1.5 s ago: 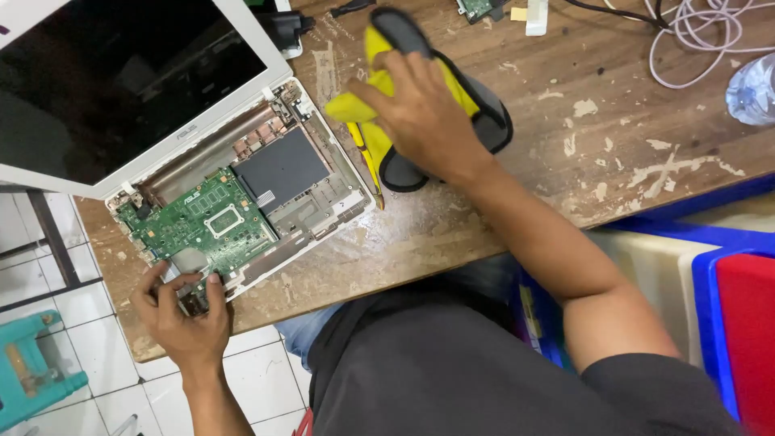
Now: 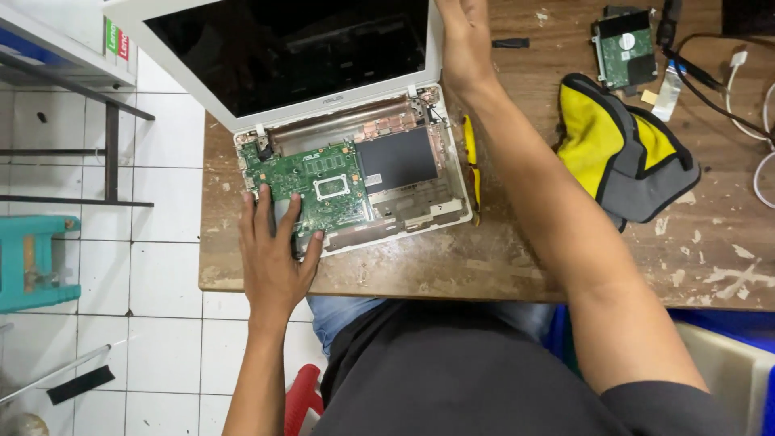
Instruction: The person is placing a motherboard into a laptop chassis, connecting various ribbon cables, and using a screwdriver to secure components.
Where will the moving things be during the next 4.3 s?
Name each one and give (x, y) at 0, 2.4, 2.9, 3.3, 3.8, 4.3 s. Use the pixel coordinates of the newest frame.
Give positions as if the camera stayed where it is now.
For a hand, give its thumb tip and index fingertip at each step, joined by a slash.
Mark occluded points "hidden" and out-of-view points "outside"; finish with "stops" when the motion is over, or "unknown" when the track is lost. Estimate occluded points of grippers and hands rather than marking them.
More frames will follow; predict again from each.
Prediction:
white ASUS laptop: (343, 139) (346, 158) (346, 161) (339, 142) stops
orange and black screwdriver: hidden hidden (248, 244) (251, 245) (251, 246) (319, 219)
left hand: (318, 231)/(299, 197) (14, 90)/(55, 79) (297, 260)/(268, 225) (298, 259)/(266, 226) (301, 264)/(264, 227) (313, 203)/(330, 166)
right hand: outside (457, 105)/(453, 80) (461, 102)/(444, 86) (467, 42)/(458, 63) (460, 39)/(462, 13) (398, 226)/(393, 215)

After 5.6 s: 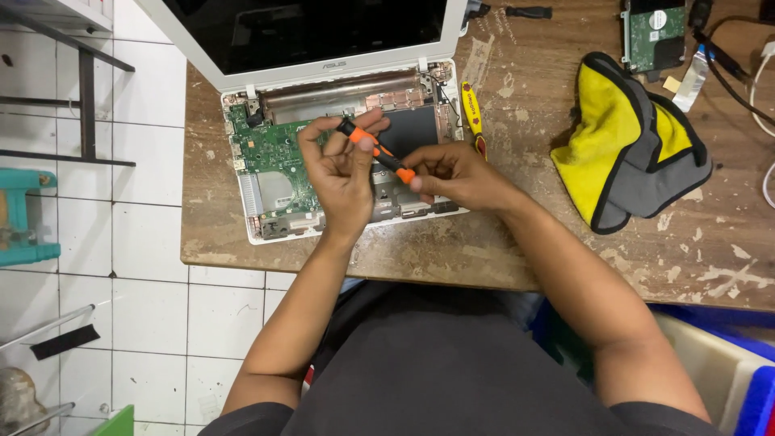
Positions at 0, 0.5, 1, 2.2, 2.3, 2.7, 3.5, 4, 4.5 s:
white ASUS laptop: (339, 109) (339, 109) (341, 115) (335, 114) (339, 120) (354, 118) stops
orange and black screwdriver: (379, 153) (397, 156) (399, 149) (419, 139) (419, 138) (422, 116) (419, 121) (412, 123) (413, 122)
left hand: (368, 137)/(339, 120) (338, 110)/(318, 92) (155, 15)/(159, 40) (248, 149)/(235, 128) (251, 150)/(240, 131) (273, 163)/(267, 159) (271, 153)/(272, 155) stops
right hand: (410, 183)/(397, 174) (405, 185)/(403, 183) (405, 176)/(402, 175) (425, 169)/(423, 160) (424, 166)/(423, 159) (429, 149)/(427, 140) (420, 152)/(429, 145) (414, 151)/(423, 145) (416, 151)/(421, 144)

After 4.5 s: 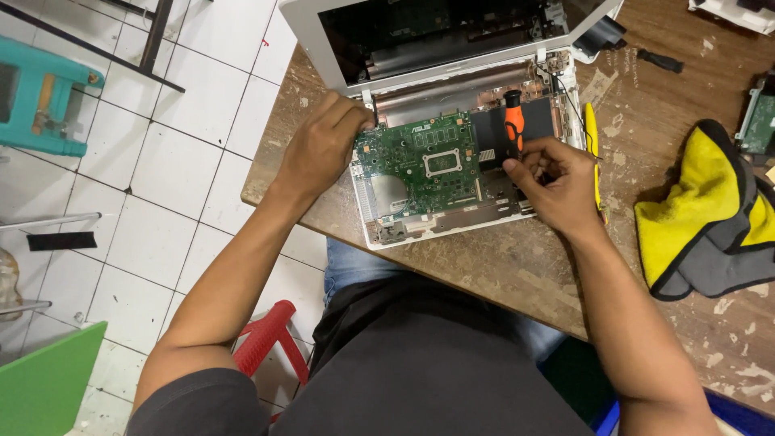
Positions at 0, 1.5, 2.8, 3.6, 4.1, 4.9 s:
white ASUS laptop: (460, 109) (462, 110) (459, 111) (461, 107) (463, 105) (476, 98)
orange and black screwdriver: (515, 133) (510, 132) (512, 132) (519, 142) (640, 126) (615, 149)
left hand: (370, 119)/(369, 123) (360, 132)/(360, 132) (369, 120)/(378, 127) (375, 132)/(371, 113) (368, 112)/(367, 104) (367, 95)/(361, 98)
right hand: (507, 163)/(515, 157) (506, 164)/(513, 156) (506, 163)/(515, 155) (510, 165)/(522, 162) (627, 157)/(637, 168) (602, 202)/(602, 191)

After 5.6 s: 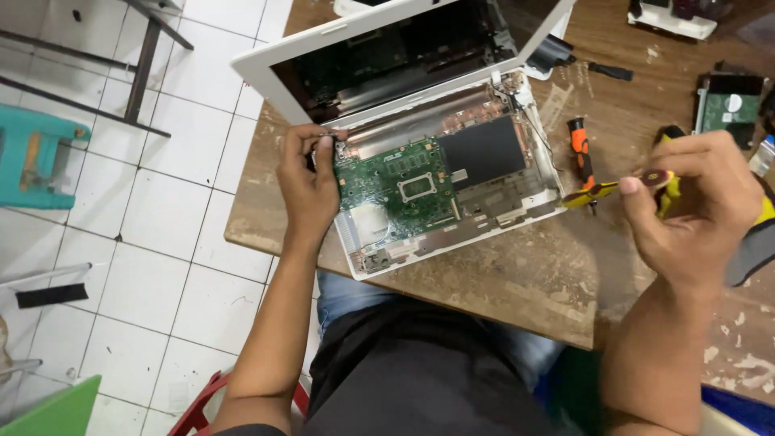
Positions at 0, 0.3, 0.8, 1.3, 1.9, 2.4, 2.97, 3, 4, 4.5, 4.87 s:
yellow toothbrush: (618, 188) (443, 153) (425, 138) (423, 139) (399, 131) (389, 128) (398, 129) (398, 129) stops
left hand: (326, 135)/(328, 133) (328, 134)/(328, 132) (325, 132)/(327, 131) (319, 121)/(324, 129) (328, 133)/(325, 131) (329, 132)/(331, 132) (340, 130)/(340, 119) stops
right hand: (612, 168)/(632, 171) (434, 161)/(439, 156) (388, 136)/(396, 124) (385, 129)/(397, 133) (379, 135)/(383, 130) (354, 138)/(353, 121) (365, 131)/(364, 130) (365, 133)/(364, 131) (358, 133)/(356, 135) (360, 132)/(366, 137) (359, 129)/(362, 134)

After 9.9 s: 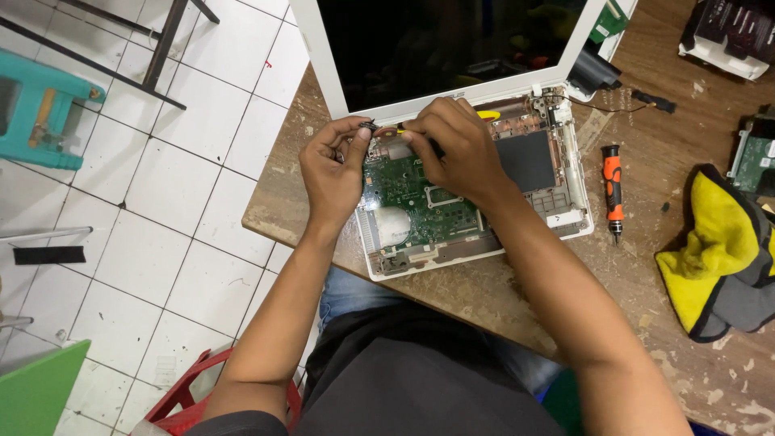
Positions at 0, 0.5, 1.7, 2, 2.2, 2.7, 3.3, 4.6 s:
yellow toothbrush: (440, 124) (431, 121) (430, 122) (430, 123) (431, 123) (434, 122) (437, 123) (418, 123)
left hand: (366, 131)/(369, 123) (376, 139)/(379, 132) (366, 132)/(370, 122) (376, 135)/(378, 129) (382, 142)/(381, 135) (374, 134)/(373, 124) (367, 131)/(369, 120) (370, 133)/(346, 115)
right hand: (403, 131)/(402, 132) (395, 131)/(396, 134) (395, 131)/(397, 134) (394, 134)/(397, 136) (390, 134)/(396, 138) (392, 134)/(398, 136) (393, 133)/(401, 136) (382, 125)/(393, 134)

